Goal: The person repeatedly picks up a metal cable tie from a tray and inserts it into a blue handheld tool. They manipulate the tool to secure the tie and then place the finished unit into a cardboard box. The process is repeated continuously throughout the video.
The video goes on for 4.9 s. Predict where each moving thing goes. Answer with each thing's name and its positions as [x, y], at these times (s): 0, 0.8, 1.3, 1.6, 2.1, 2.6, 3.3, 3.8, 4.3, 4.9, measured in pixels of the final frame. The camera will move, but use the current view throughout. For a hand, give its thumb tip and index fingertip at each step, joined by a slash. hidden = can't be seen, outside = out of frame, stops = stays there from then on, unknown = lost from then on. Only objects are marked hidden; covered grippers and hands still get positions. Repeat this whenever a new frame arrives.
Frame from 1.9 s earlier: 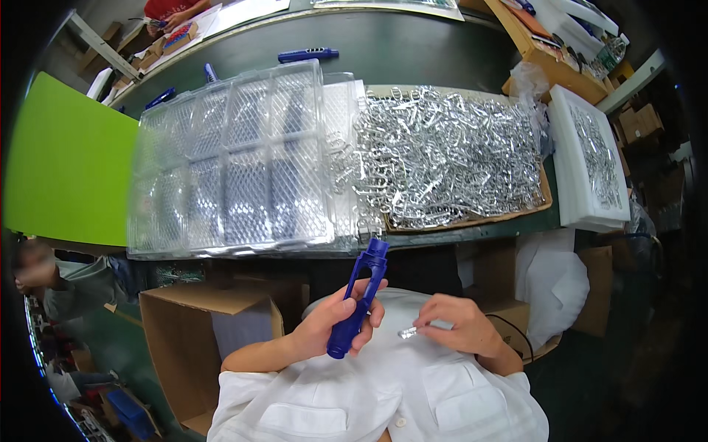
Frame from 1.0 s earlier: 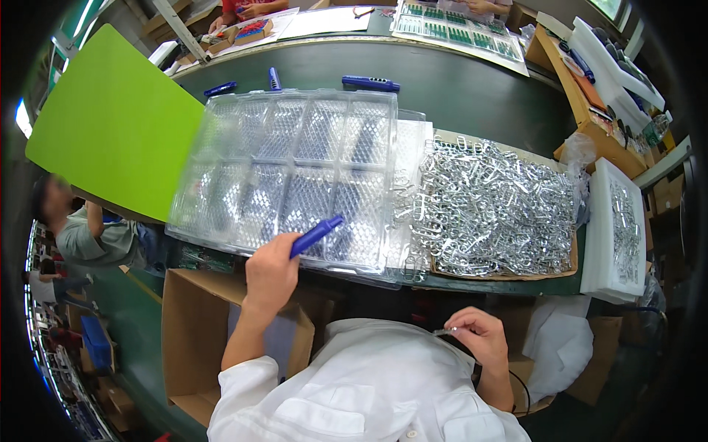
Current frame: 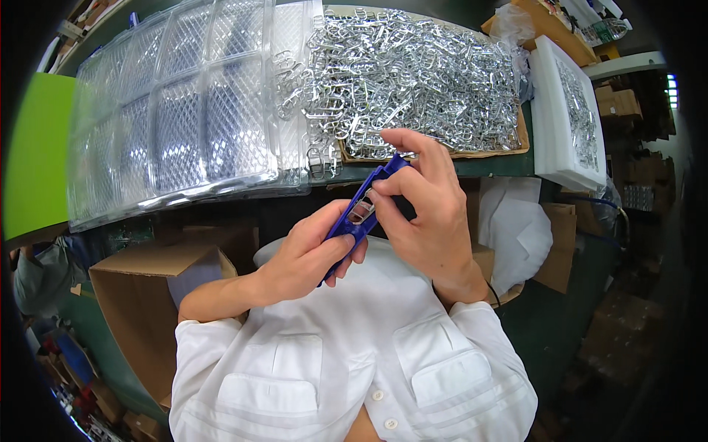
blue plastic tool housing: [358, 215] [356, 196] [355, 234] [342, 230] [320, 209] outside outside stops
silver oval metal insert: [361, 210] [350, 194] [360, 229] [358, 224] [338, 212] [381, 4] outside hidden hidden hidden
blue plastic tool housing: hidden hidden hidden hidden hidden hidden [191, 336] [194, 331] [193, 328] [195, 314]
silver oval metal insert: hidden hidden hidden hidden hidden hidden [366, 13] outside [498, 142] [472, 191]
left hand: [351, 235]/[369, 214] [349, 201]/[355, 206] [325, 255]/[328, 204] [323, 256]/[321, 204] [309, 247]/[307, 212] [213, 303]/[163, 283] [197, 329]/[194, 330] [197, 339]/[192, 336] [197, 334]/[186, 326] [192, 304]/[197, 305]
right hand: [379, 191]/[390, 186] [357, 189]/[375, 168] [391, 248]/[389, 196] [385, 244]/[382, 195] [370, 230]/[359, 176] [409, 31]/outside [381, 7]/[387, 3] outside [489, 148]/[491, 110] [478, 188]/[479, 170]

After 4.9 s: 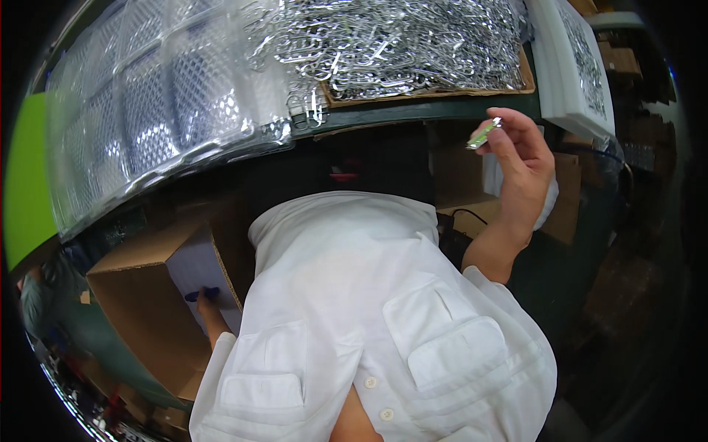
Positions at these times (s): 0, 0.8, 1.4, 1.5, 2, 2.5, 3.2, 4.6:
blue plastic tool housing: [201, 294] [331, 174] [387, 169] [386, 170] [384, 172] [374, 159] [338, 182] outside
silver oval metal insert: [483, 134] [403, 163] [388, 172] [383, 172] [378, 172] [368, 159] [353, 183] hidden
left hand: [197, 283]/[203, 283] [295, 185]/[332, 159] [352, 214]/[373, 169] [352, 212]/[374, 170] [360, 195]/[376, 168] [363, 181]/[373, 165] [289, 212]/[282, 155] [261, 310]/[254, 309]
right hand: [490, 129]/[490, 110] [431, 163]/[438, 146] [414, 165]/[424, 161] [408, 166]/[419, 162] [396, 157]/[404, 121] [383, 148]/[383, 133] [388, 199]/[373, 142] [398, 7]/outside

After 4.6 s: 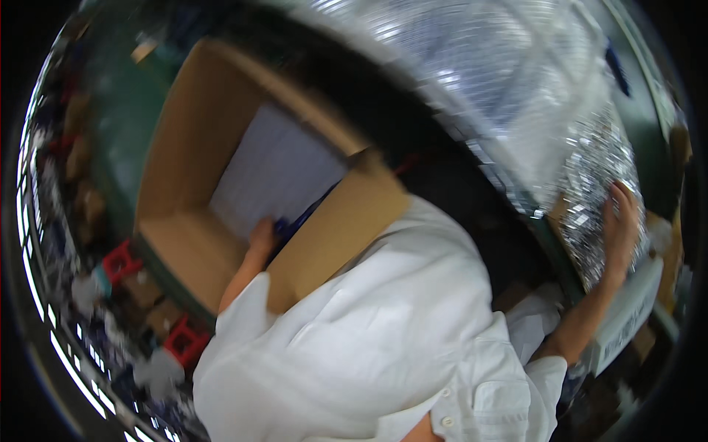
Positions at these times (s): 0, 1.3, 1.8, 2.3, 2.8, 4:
blue plastic tool housing: [283, 229] [252, 157] [494, 152] [591, 253] [574, 281] [555, 289]
silver oval metal insert: hidden [617, 195] [617, 219] [589, 293] [561, 318] [565, 300]
left hand: [275, 232]/[269, 225] [242, 154]/[252, 144] [475, 146]/[515, 132] [591, 278]/[595, 242] [549, 304]/[575, 278] [541, 293]/[554, 287]
right hand: [610, 198]/[613, 184] [612, 203]/[619, 196] [616, 221]/[617, 217] [579, 302]/[594, 305] [559, 318]/[575, 322] [571, 306]/[580, 309]

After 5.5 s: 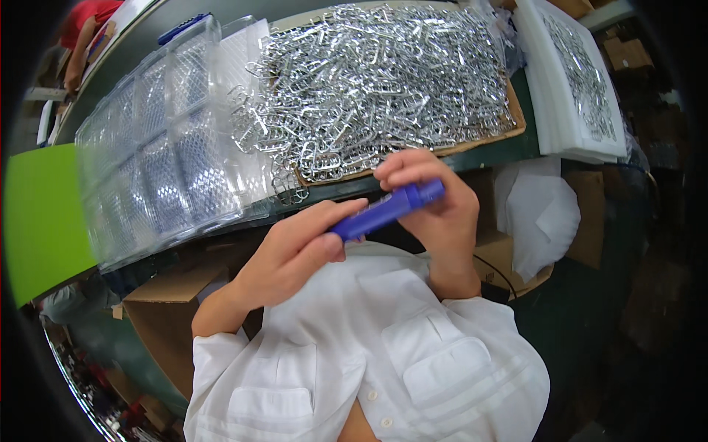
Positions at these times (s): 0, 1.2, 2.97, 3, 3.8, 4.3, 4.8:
blue plastic tool housing: [382, 212] outside [243, 11] stops
silver oval metal insert: [382, 201] outside hidden hidden hidden hidden hidden
blue plastic tool housing: hidden hidden [287, 332] [287, 332] [207, 322] [301, 280] [338, 254]
silver oval metal insert: hidden hidden [447, 50] [452, 54] [349, 190] [323, 240] [323, 259]
left hand: [348, 245]/[359, 204] [246, 5]/outside [286, 339]/[278, 339] [285, 339]/[278, 340] [189, 317]/[193, 295] [286, 281]/[312, 255] [328, 279]/[337, 235]
right hand: [386, 206]/[390, 174] [431, 183]/[440, 136] [450, 59]/[450, 45] [453, 63]/[452, 47] [359, 183]/[352, 157] [337, 228]/[338, 215] [340, 244]/[343, 241]

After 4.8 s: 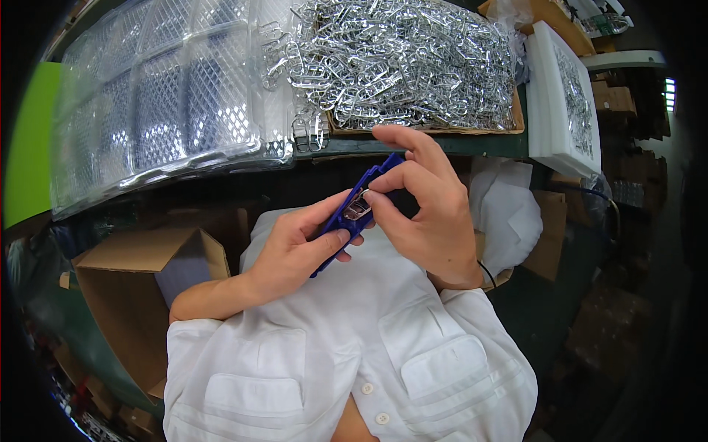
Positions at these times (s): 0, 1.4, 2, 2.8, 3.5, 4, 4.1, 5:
blue plastic tool housing: [354, 212] [352, 180] [361, 203] outside outside stops
silver oval metal insert: [357, 207] [349, 187] [374, 196] outside hidden hidden hidden hidden
silver oval metal insert: hidden hidden hidden hidden [420, 1] outside [489, 17] [466, 84]
left hand: [345, 236]/[358, 189] [345, 201]/[353, 190] [335, 238]/[342, 179] outside [57, 183]/[53, 165] [222, 320]/[221, 317] [248, 319]/[246, 317] [247, 295]/[241, 294]
right hand: [378, 192]/[387, 186] [363, 173]/[363, 160] [398, 213]/[405, 144] [458, 174]/[474, 137] [424, 1]/[429, 1] outside [500, 24]/[504, 17] [475, 89]/[476, 76]

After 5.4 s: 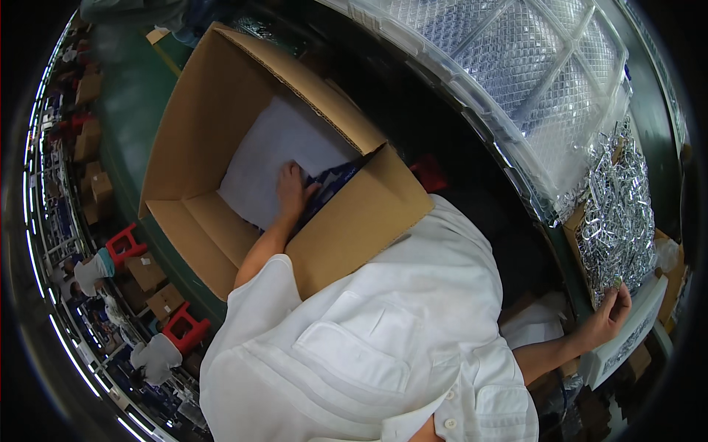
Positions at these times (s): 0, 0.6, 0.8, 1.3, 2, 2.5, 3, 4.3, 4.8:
silver oval metal insert: [617, 284] [641, 275] hidden hidden hidden hidden hidden hidden hidden
white foam sheet: [277, 160] [261, 147] [267, 147] [435, 173] [524, 355] [521, 335] [523, 353] stops
blue plastic tool housing: hidden hidden hidden hidden hidden hidden hidden [290, 141] [279, 121]
left hand: [317, 183]/[304, 170] [289, 140]/[270, 129] [253, 137]/[243, 130] [413, 271]/[449, 223] [334, 59]/[339, 36] [285, 143]/[281, 137] [297, 141]/[295, 128] [293, 146]/[287, 128] [260, 124]/[289, 108]
right hand: [616, 291]/[621, 284] [640, 269]/[647, 271] [624, 293]/[636, 291] [443, 317]/[488, 270] [509, 357]/[510, 362] [528, 362]/[532, 365] [615, 351]/[622, 350] [539, 214]/[549, 204] [547, 196]/[554, 193]

